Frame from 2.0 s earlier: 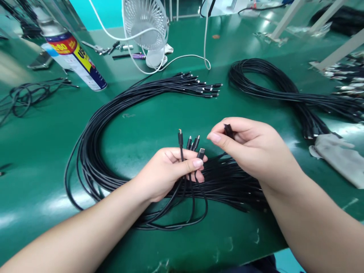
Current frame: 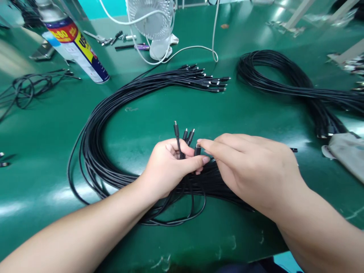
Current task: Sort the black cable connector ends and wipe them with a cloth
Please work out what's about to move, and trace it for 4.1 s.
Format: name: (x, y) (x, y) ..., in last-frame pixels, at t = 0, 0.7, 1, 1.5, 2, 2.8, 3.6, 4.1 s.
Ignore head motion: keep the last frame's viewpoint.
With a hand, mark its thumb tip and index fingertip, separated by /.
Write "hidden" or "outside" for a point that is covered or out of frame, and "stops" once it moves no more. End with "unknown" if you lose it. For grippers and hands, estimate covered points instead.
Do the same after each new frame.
small bunch of black cables: (188, 174) (190, 175) (190, 175) (190, 175) (190, 175) (191, 168) (189, 173) (188, 173)
black pen-like tool: (293, 150) (303, 148) (301, 150) (294, 153) hidden hidden hidden hidden
left hand: (213, 163)/(191, 158) (214, 163)/(192, 157) (216, 163)/(193, 156) (217, 161)/(192, 157) (216, 160)/(192, 157) (205, 144)/(206, 148) (216, 160)/(197, 154) (214, 159)/(194, 153)
right hand: (215, 148)/(203, 145) (221, 149)/(203, 144) (219, 149)/(203, 144) (214, 150)/(202, 146) (221, 146)/(208, 139) (212, 146)/(201, 138) (215, 146)/(199, 145) (216, 148)/(201, 142)

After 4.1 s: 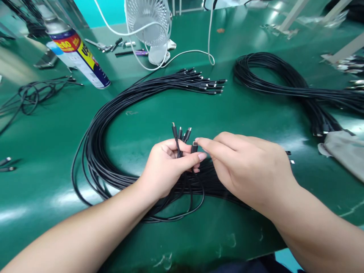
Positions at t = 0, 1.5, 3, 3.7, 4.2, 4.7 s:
small bunch of black cables: (187, 173) (190, 177) (195, 168) (201, 176) (196, 172) (195, 171)
black pen-like tool: hidden (231, 145) (231, 133) (226, 145) (211, 143) (239, 145)
left hand: (211, 159)/(193, 154) (215, 166)/(199, 161) (206, 145)/(213, 146) (217, 166)/(215, 163) (211, 154)/(215, 157) (208, 153)/(211, 164)
right hand: (213, 149)/(199, 143) (209, 143)/(206, 151) (212, 130)/(222, 146) (201, 151)/(212, 159) (223, 142)/(211, 145) (213, 148)/(206, 145)

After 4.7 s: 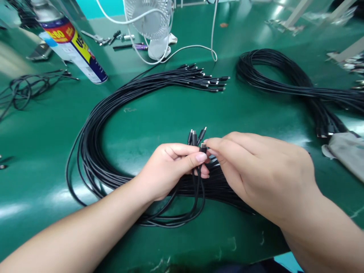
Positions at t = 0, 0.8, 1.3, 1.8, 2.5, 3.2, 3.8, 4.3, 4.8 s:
black pen-like tool: (243, 146) (320, 154) (327, 154) (316, 155) (234, 146) hidden hidden (313, 160) (218, 147)
left hand: (210, 154)/(213, 166) (213, 156)/(209, 166) (212, 154)/(209, 168) (213, 156)/(210, 169) (219, 162)/(212, 164) (215, 166)/(200, 157) (216, 166)/(199, 156) (215, 165)/(199, 158) (220, 164)/(201, 159)
right hand: (216, 149)/(208, 145) (224, 149)/(210, 148) (226, 149)/(209, 144) (220, 149)/(208, 145) (220, 141)/(209, 138) (214, 150)/(203, 143) (216, 150)/(203, 145) (218, 150)/(203, 142) (205, 151)/(199, 146)

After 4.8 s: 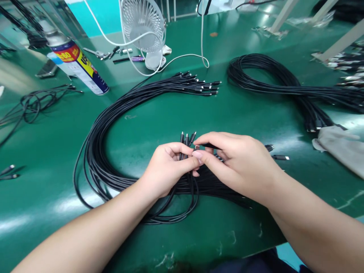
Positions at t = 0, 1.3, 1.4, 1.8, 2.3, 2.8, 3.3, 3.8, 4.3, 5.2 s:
small bunch of black cables: (191, 176) (191, 177) (191, 177) (191, 178) (191, 177) (191, 178) (191, 177) (191, 177) (191, 177) (186, 192)
black pen-like tool: (212, 146) (223, 145) (223, 146) (225, 147) (222, 145) (219, 148) (224, 145) (221, 149) (240, 148) (259, 130)
left hand: (213, 161)/(197, 158) (216, 166)/(199, 160) (215, 166)/(199, 160) (213, 165)/(199, 160) (214, 162)/(199, 160) (213, 166)/(199, 161) (216, 163)/(199, 160) (213, 164)/(200, 161) (213, 162)/(198, 159) (204, 175)/(191, 170)
right hand: (201, 151)/(195, 147) (205, 146)/(202, 153) (204, 147)/(201, 155) (208, 148)/(203, 155) (201, 144)/(206, 151) (204, 150)/(201, 158) (204, 147)/(202, 153) (205, 150)/(202, 157) (218, 156)/(228, 162) (208, 151)/(204, 157)

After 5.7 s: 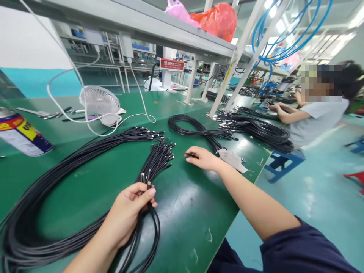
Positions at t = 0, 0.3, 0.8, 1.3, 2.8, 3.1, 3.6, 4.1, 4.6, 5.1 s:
small bunch of black cables: (146, 208) (148, 216) (151, 214) (150, 220) (152, 217) (152, 219) (152, 221) (151, 219) stops
black pen-like tool: (193, 156) (196, 156) (201, 157) (206, 157) stops
grey cloth: (232, 160) (216, 159) (186, 156) (151, 195) (154, 189) (155, 191) (156, 195) (157, 193) (158, 179) (157, 189)
left hand: (159, 187)/(152, 195) (163, 191)/(152, 200) (165, 192)/(160, 193) (160, 194)/(157, 194) (164, 191)/(158, 197) (167, 194)/(161, 197) (168, 195)/(160, 201) (164, 195)/(156, 200) stops

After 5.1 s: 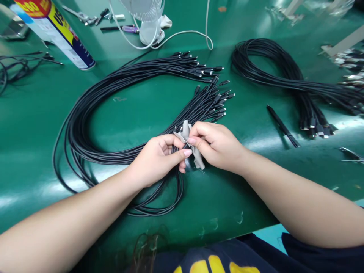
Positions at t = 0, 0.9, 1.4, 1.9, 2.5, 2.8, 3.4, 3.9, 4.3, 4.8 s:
grey cloth: (191, 144) (192, 147) (192, 144) (200, 141) (199, 157) (198, 159) (203, 144) (199, 150) (194, 148) (202, 152)
left hand: (195, 153)/(186, 152) (201, 157)/(190, 157) (203, 160)/(188, 155) (203, 156)/(188, 156) (203, 161)/(187, 158) (204, 161)/(187, 159) (202, 156)/(189, 156) (204, 160)/(188, 157) (204, 161)/(193, 160) (205, 157)/(191, 158)
right hand: (188, 139)/(194, 146) (189, 143)/(196, 150) (191, 140)/(193, 148) (199, 127)/(201, 138) (192, 147)/(191, 148) (192, 149)/(190, 149) (196, 136)/(194, 132) (190, 146)/(196, 152) (191, 147)/(201, 156) (191, 141)/(202, 151)

